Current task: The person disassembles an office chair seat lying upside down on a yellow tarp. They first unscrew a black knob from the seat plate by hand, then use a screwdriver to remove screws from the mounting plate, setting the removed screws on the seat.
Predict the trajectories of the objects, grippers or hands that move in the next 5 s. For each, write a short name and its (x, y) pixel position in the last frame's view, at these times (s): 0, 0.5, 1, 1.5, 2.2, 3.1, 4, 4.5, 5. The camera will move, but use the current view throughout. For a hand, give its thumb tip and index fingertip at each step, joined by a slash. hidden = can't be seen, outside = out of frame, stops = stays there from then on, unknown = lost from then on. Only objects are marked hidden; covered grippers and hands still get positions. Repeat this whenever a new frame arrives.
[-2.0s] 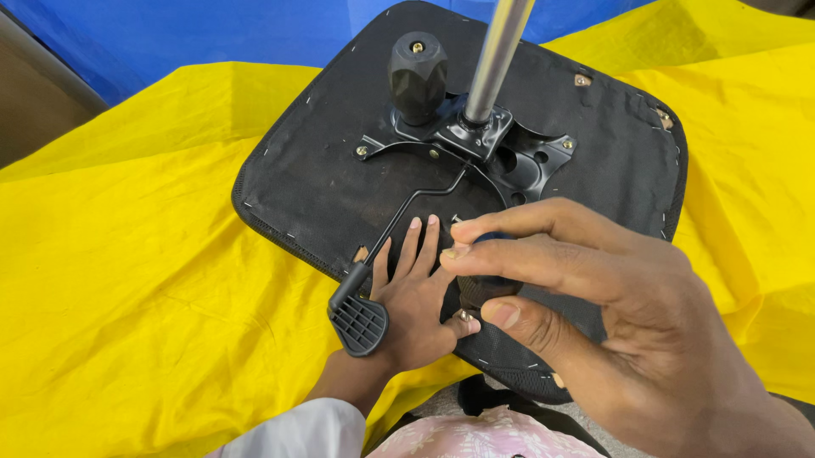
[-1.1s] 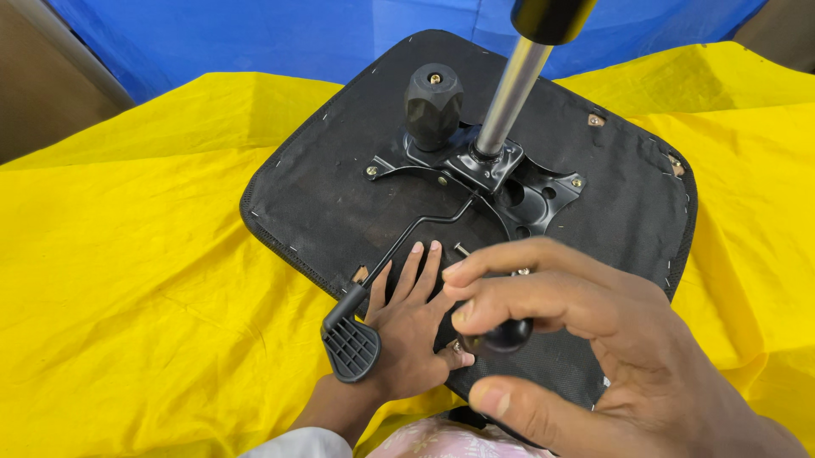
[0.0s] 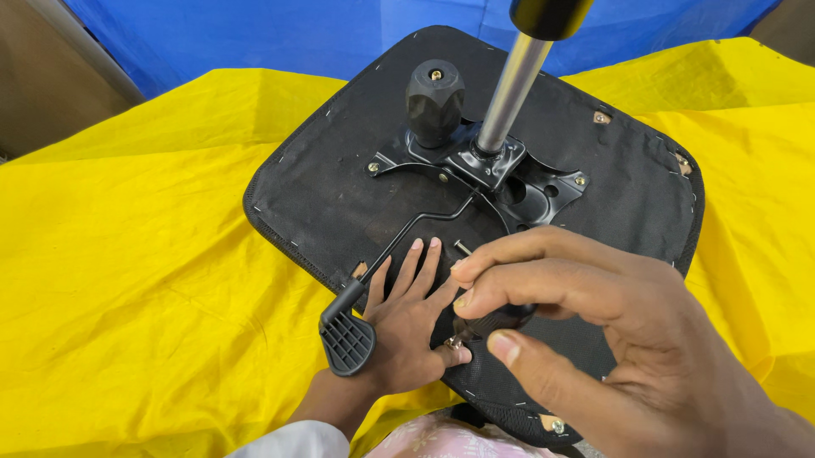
black-handled screwdriver: (490, 321) (489, 306) (471, 314) (476, 321) (467, 324) (472, 317) (613, 243) (564, 273) (554, 273)
silver screw: (453, 342) (453, 342) (453, 342) (453, 342) (453, 342) (453, 342) (453, 346) (466, 311) hidden
left hand: (466, 363)/(467, 263) (469, 361)/(460, 262) (473, 357)/(457, 259) (461, 353)/(461, 271) (467, 354)/(457, 258) (465, 359)/(464, 274) (455, 360)/(445, 337) (461, 316)/(444, 308) (464, 269)/(450, 246)
right hand: (499, 350)/(472, 309) (515, 334)/(473, 278) (483, 338)/(447, 296) (467, 358)/(449, 297) (468, 358)/(437, 311) (480, 335)/(445, 307) (665, 225)/(689, 172) (618, 248)/(633, 222) (603, 248)/(613, 227)

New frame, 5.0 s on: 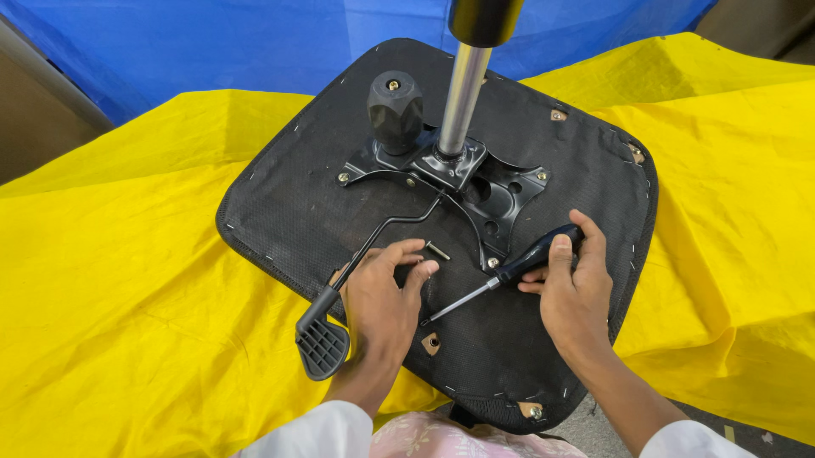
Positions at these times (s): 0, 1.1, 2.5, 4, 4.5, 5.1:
black-handled screwdriver: (520, 266) (510, 264) (602, 285) (602, 303) (629, 340) (678, 390)
left hand: (431, 269)/(417, 248) (453, 262)/(433, 232) (448, 315)/(431, 292) (466, 379)/(441, 346) (508, 408)/(476, 340) (521, 434)/(491, 344)
right hand: (560, 238)/(571, 217) (543, 240)/(552, 219) (642, 280)/(681, 225) (628, 306)/(679, 246) (652, 350)/(710, 282) (727, 393)/(758, 339)

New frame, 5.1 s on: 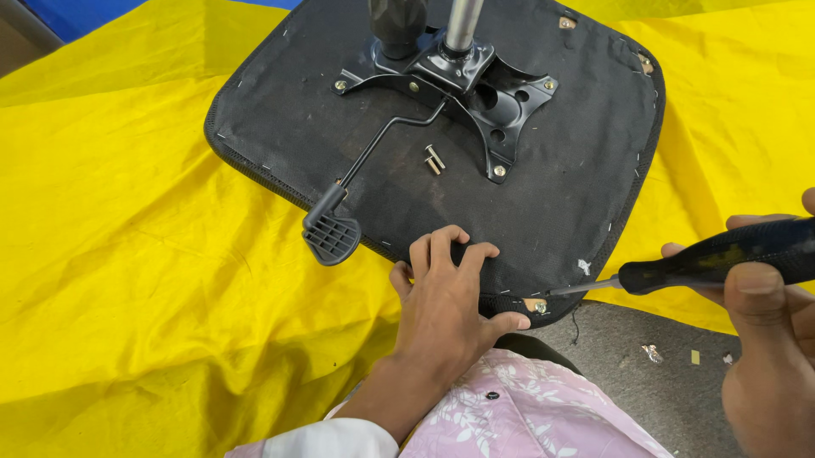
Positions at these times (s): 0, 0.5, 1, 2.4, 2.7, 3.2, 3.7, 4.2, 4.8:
black-handled screwdriver: (681, 270) (680, 287) (662, 273) (640, 301) (642, 310) (641, 279) (669, 288) (672, 300) (656, 305)
left hand: (524, 330)/(495, 251) (547, 327)/(540, 292) (546, 341)/(534, 307) (550, 338)/(550, 274) (548, 336)/(552, 272) (543, 336)/(552, 275) (548, 333)/(553, 275) (549, 336)/(554, 274) (548, 337)/(548, 285)
right hand: (733, 261)/(762, 216) (720, 293)/(778, 225) (671, 259)/(733, 231) (575, 308)/(608, 271) (600, 321)/(652, 258) (625, 288)/(704, 233) (685, 277)/(752, 250) (668, 302)/(751, 264) (669, 317)/(729, 286)

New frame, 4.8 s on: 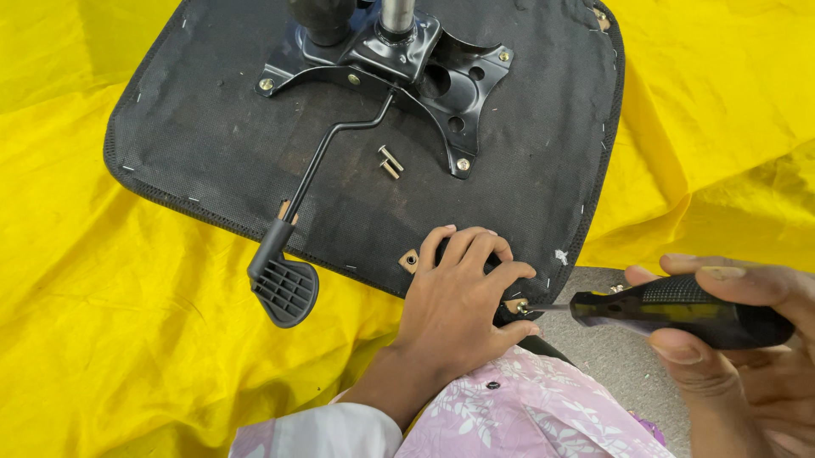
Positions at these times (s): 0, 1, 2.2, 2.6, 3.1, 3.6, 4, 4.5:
black-handled screwdriver: (649, 305) (650, 290) (639, 280) (628, 280) (624, 276) (619, 282) (613, 269) (608, 262)
right hand: (666, 320)/(725, 278) (690, 294)/(736, 223) (674, 302)/(711, 236) (636, 309)/(680, 252) (625, 298)/(667, 239) (631, 312)/(656, 250) (642, 296)/(647, 227) (613, 290)/(619, 231)

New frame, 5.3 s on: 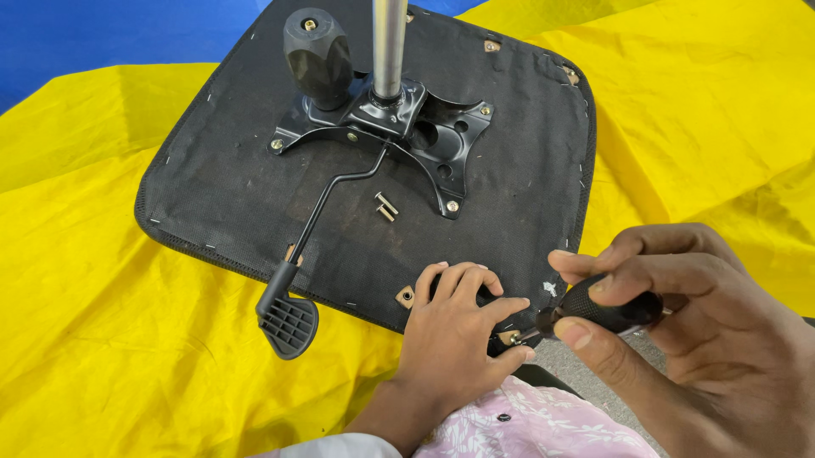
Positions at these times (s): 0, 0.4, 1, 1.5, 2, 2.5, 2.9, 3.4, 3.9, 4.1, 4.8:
black-handled screwdriver: (586, 303) (578, 297) (584, 292) (572, 301) (578, 299) (585, 304) (578, 309) (581, 309) (574, 308) (580, 300) (581, 322)
left hand: (528, 359)/(523, 310) (527, 352)/(522, 335) (524, 352)/(511, 340) stops
right hand: (577, 323)/(594, 287) (587, 326)/(596, 256) (591, 312)/(595, 254) (586, 325)/(579, 257) (579, 324)/(582, 262) (586, 326)/(598, 272) (586, 338)/(586, 280) (591, 325)/(596, 262) (581, 332)/(574, 277) (597, 322)/(597, 253) (598, 344)/(587, 284)

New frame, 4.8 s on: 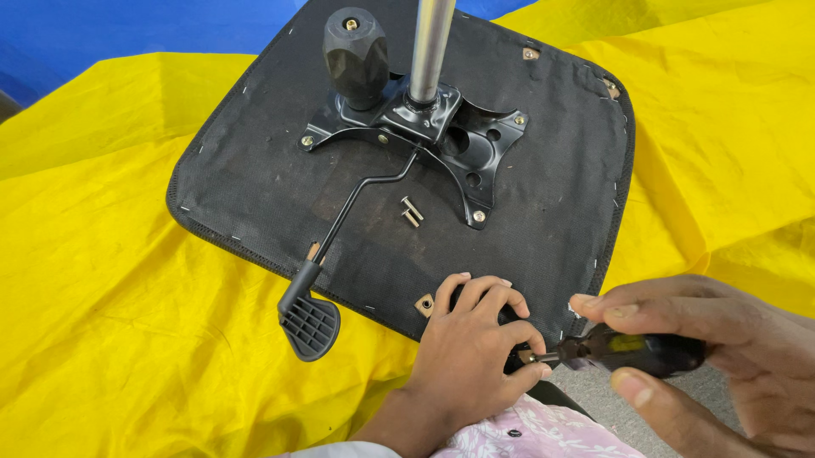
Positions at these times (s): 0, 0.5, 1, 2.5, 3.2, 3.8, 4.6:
black-handled screwdriver: (611, 350) (606, 359) (595, 339) (655, 336) (660, 332) (602, 333) (571, 335)
left hand: (544, 378)/(533, 358) (546, 378)/(533, 358) (543, 378)/(532, 361) (538, 389)/(544, 318) stops
right hand: (628, 374)/(620, 311) (620, 377)/(597, 344) (605, 367)/(595, 323) (681, 329)/(727, 285) (700, 325)/(716, 282) (634, 358)/(637, 304) (594, 352)/(580, 309)

